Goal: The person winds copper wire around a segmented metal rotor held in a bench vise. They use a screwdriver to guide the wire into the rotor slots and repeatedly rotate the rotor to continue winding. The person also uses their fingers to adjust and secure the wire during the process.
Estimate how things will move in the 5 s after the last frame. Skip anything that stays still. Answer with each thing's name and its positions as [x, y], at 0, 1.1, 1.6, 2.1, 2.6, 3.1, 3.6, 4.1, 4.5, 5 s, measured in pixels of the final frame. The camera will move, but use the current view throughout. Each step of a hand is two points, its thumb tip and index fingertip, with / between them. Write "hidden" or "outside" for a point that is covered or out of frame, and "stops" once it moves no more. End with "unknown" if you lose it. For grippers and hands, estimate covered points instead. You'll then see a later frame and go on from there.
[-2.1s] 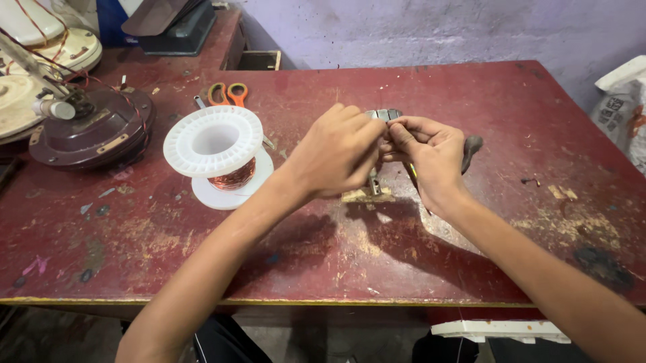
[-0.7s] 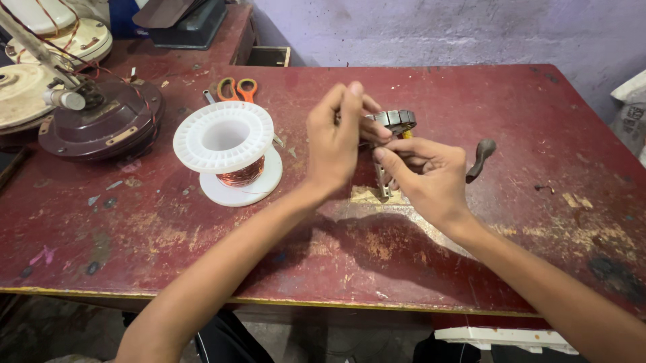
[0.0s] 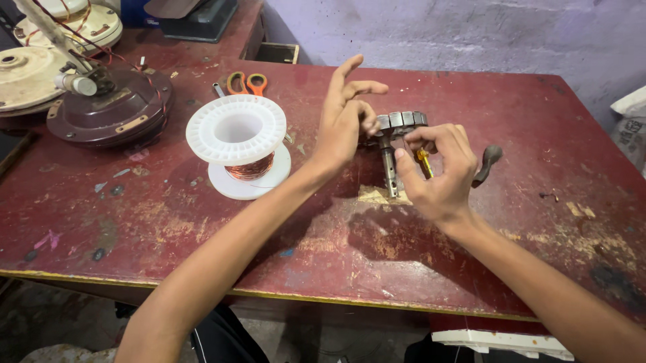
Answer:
thin copper wire strand with small bundle: [365, 121] [522, 120] [412, 159] [351, 129] [410, 143] [382, 142] [379, 132] [391, 138] [400, 138] hidden
left hand: [361, 100]/[365, 60] [371, 119]/[382, 92] [404, 155]/[421, 162] [331, 92]/[351, 121] [406, 137]/[391, 143] [413, 133]/[385, 146] [390, 109]/[382, 101] [399, 155]/[415, 123] [398, 132]/[414, 119] [406, 135]/[419, 131]
right hand: [403, 150]/[410, 136] [504, 117]/[497, 115] [419, 177]/[413, 168] [369, 186]/[363, 162] [407, 150]/[408, 139] [390, 163]/[393, 152] [387, 165]/[389, 150] [398, 157]/[402, 135] [397, 159]/[398, 148] [401, 162]/[405, 152]

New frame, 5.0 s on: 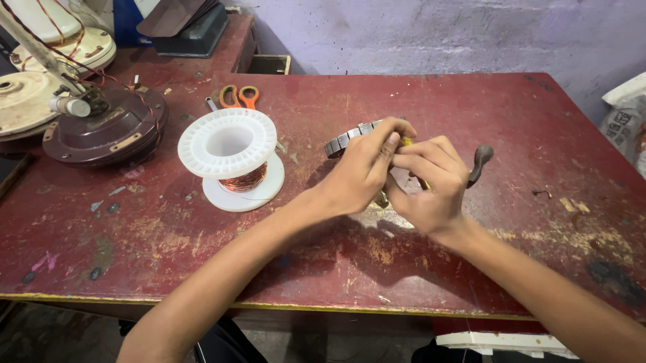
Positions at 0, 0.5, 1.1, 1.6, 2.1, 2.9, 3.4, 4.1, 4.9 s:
left hand: [392, 139]/[405, 135] [370, 112]/[401, 109] [395, 139]/[406, 124] [396, 139]/[390, 124] [406, 145]/[405, 132] [392, 146]/[397, 128] [392, 133]/[397, 127] [396, 143]/[400, 145] [402, 144]/[405, 150]
right hand: [389, 166]/[392, 156] [378, 168]/[387, 136] [399, 144]/[407, 127] [392, 155]/[400, 128] [414, 142]/[410, 135] [404, 148]/[401, 136] [405, 138]/[404, 122] [407, 140]/[402, 124] [396, 152]/[401, 127]

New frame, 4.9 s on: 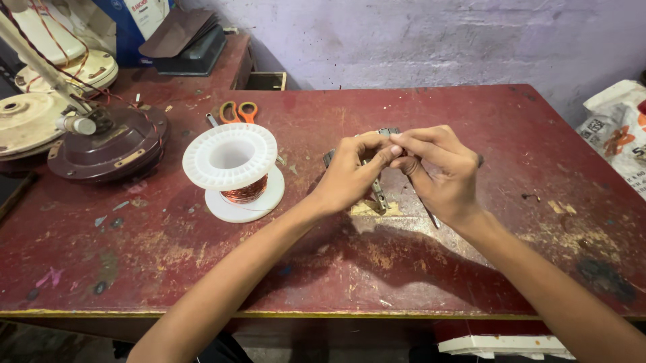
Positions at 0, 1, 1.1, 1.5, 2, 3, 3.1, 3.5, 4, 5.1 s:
thin copper wire strand with small bundle: [395, 143] [396, 143] [395, 142] [397, 147] [392, 146] [394, 148] [388, 148] [393, 151] [394, 151] [410, 143]
left hand: [397, 150]/[401, 156] [394, 148]/[400, 156] [394, 146]/[398, 155] [395, 152]/[403, 154] [393, 152]/[401, 162] [390, 156]/[398, 165] [391, 151]/[399, 159] [389, 151]/[395, 158] [393, 156]/[399, 164] [353, 158]/[347, 119]
right hand: [393, 158]/[396, 134] [394, 156]/[402, 140] [393, 158]/[401, 139] [413, 149]/[405, 142] [399, 156]/[395, 140] [403, 155]/[398, 144] [398, 155]/[392, 142] [401, 157]/[387, 144] [396, 156]/[396, 141] [413, 134]/[414, 128]

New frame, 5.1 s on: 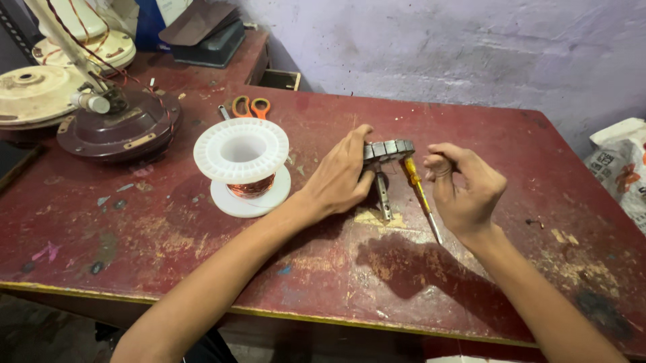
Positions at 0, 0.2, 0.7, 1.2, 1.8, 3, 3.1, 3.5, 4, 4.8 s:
segmented metal rotor with shaft: [378, 155] [381, 157] [386, 155] [390, 154] stops
thin copper wire strand with small bundle: [430, 161] [431, 150] [402, 86] [449, 104] [389, 86] [423, 149] [418, 151] [391, 113] [400, 144] [418, 140]
left hand: [369, 168]/[368, 128] [373, 166]/[378, 139] [384, 163]/[380, 139] [385, 165]/[381, 141] [388, 163]/[389, 126] [386, 165]/[383, 140] [386, 166]/[383, 141] [384, 164]/[380, 134] [380, 167]/[381, 138] [382, 165]/[380, 143]
right hand: [435, 153]/[436, 147] [433, 132]/[431, 127] [406, 80]/[403, 82] [451, 107]/[452, 104] [398, 77]/[388, 75] [426, 154]/[434, 157] [422, 151]/[433, 160] [394, 113]/[389, 121] [401, 153]/[393, 159] [421, 142]/[433, 150]

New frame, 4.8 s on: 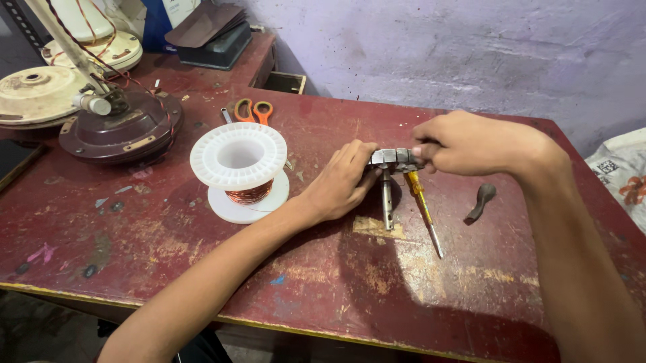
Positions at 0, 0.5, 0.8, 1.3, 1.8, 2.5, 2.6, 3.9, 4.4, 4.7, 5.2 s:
thin copper wire strand with small bundle: [415, 147] [395, 111] [406, 110] [425, 108] [446, 106] [460, 84] [459, 81] [445, 94] [440, 95] [441, 101] [434, 92]
left hand: [377, 172]/[376, 150] [379, 173]/[377, 147] [377, 172]/[382, 143] [408, 195]/[423, 166] [454, 120]/[446, 139] [456, 72]/[452, 98] [458, 75]/[457, 98] [443, 90]/[443, 94] [430, 99]/[438, 65] [433, 104]/[447, 60] [426, 102]/[423, 82]
right hand: [417, 149]/[430, 157] [399, 115]/[392, 123] [386, 197]/[391, 205] [455, 195]/[448, 193] [459, 98]/[449, 90] [470, 86]/[469, 71] [467, 89]/[471, 77] [443, 90]/[454, 83] [446, 102]/[443, 80] [452, 100]/[453, 91] [443, 92]/[448, 81]

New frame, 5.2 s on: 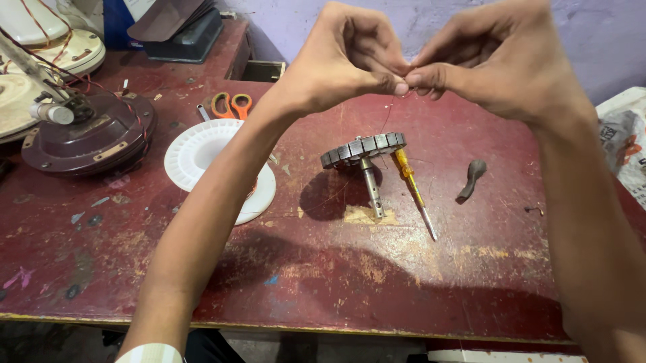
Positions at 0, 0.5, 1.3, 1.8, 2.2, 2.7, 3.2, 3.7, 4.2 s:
thin copper wire strand with small bundle: [409, 74] [419, 85] [422, 72] [418, 82] [417, 73] [419, 88] [402, 94] [397, 100] [399, 101]
left hand: [401, 85]/[396, 64] [410, 83]/[393, 79] [427, 56]/[412, 89] [413, 86]/[414, 82] [405, 67]/[398, 62] [409, 93]/[405, 80] [398, 91]/[396, 81] [389, 106]/[396, 107] [399, 110]/[393, 114]
right hand: [418, 73]/[422, 61] [423, 100]/[412, 72] [424, 85]/[430, 68] [431, 86]/[424, 65] [423, 90]/[411, 50] [424, 90]/[417, 73] [415, 96]/[411, 84] [407, 104]/[412, 89] [412, 109]/[407, 92]

